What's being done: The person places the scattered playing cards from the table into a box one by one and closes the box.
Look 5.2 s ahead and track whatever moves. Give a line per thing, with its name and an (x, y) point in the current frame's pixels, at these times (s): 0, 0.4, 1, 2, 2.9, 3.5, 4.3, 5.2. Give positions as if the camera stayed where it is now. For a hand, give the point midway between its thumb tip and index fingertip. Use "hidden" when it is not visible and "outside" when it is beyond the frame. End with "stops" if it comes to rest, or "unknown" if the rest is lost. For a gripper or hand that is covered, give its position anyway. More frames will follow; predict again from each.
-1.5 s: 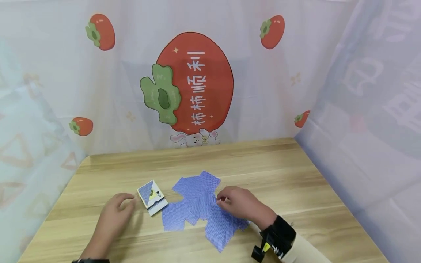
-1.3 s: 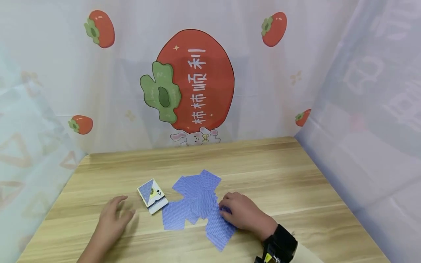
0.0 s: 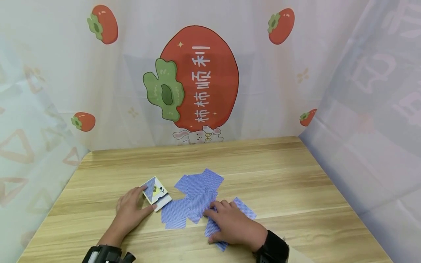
playing card box: (156, 192) (151, 200) (153, 198) (154, 192) (147, 193) stops
blue-backed playing card: (216, 229) (214, 228) (217, 228) (220, 231) (226, 229) stops
right hand: (202, 230) (204, 230) (207, 227) (197, 218) (210, 220) (208, 220) (209, 221) (223, 233)

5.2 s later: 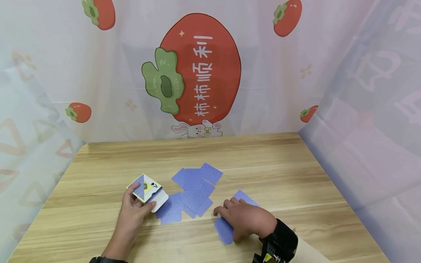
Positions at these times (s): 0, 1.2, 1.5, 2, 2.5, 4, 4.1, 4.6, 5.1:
playing card box: (147, 190) (151, 186) (152, 186) (156, 187) (159, 189) (162, 193) (162, 193) (158, 193) (156, 193)
blue-backed playing card: (226, 226) (186, 211) (177, 211) (174, 209) (171, 206) hidden hidden hidden hidden
blue-backed playing card: (211, 175) (211, 175) (211, 175) (211, 175) (211, 175) (211, 175) (211, 175) (214, 176) (200, 177)
left hand: (141, 194) (146, 191) (148, 192) (152, 195) (154, 198) (158, 199) (158, 199) (154, 199) (153, 199)
right hand: (222, 229) (184, 207) (178, 203) (174, 203) (174, 203) (179, 185) (180, 185) (188, 178) (171, 189)

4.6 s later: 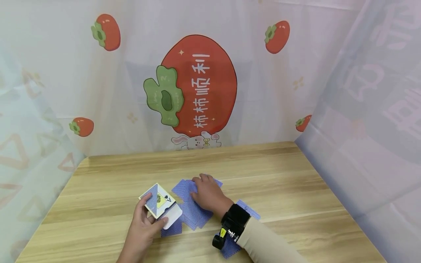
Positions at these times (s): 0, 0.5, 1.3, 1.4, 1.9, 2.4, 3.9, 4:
blue-backed playing card: (213, 184) (200, 185) (196, 181) stops
right hand: (188, 187) (171, 199) (174, 199) (174, 197) (180, 196) (180, 195) (184, 198) (184, 199)

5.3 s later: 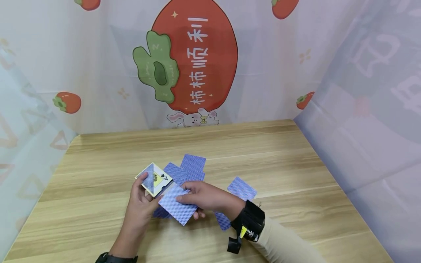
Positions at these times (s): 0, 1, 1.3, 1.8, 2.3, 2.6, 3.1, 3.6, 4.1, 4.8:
blue-backed playing card: (178, 203) (177, 204) (176, 199) (171, 194) (168, 191) (168, 191) (169, 190) hidden hidden hidden
blue-backed playing card: (193, 164) (193, 164) (193, 164) (193, 164) (193, 164) (193, 164) (193, 164) (193, 164) (193, 164) (179, 160)
right hand: (173, 200) (173, 200) (171, 194) (171, 191) (172, 189) (170, 188) (171, 188) (177, 183) (184, 178) (165, 182)

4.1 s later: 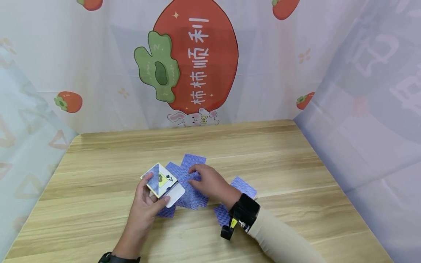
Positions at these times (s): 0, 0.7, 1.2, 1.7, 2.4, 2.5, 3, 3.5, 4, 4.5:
blue-backed playing card: hidden hidden hidden (191, 196) (187, 195) (187, 195) (187, 194) (194, 191) (198, 189) (203, 186)
blue-backed playing card: (194, 163) (180, 160) (178, 169) (187, 169) stops
loose pile of blue-backed playing cards: (188, 192) (184, 192) (189, 208) (200, 208) (200, 211) stops
right hand: (185, 178) (166, 182) (171, 198) (182, 199) (181, 196) (181, 197) (182, 195) (187, 191) (193, 187) (199, 179)

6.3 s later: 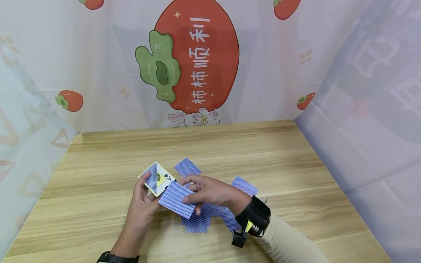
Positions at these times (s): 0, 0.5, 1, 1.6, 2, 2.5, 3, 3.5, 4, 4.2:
blue-backed playing card: (178, 200) (176, 196) (176, 200) (175, 193) (171, 190) (170, 190) hidden hidden hidden hidden
right hand: (177, 194) (175, 191) (174, 195) (175, 189) (173, 188) (171, 183) (171, 183) (182, 171) (188, 171) (181, 177)

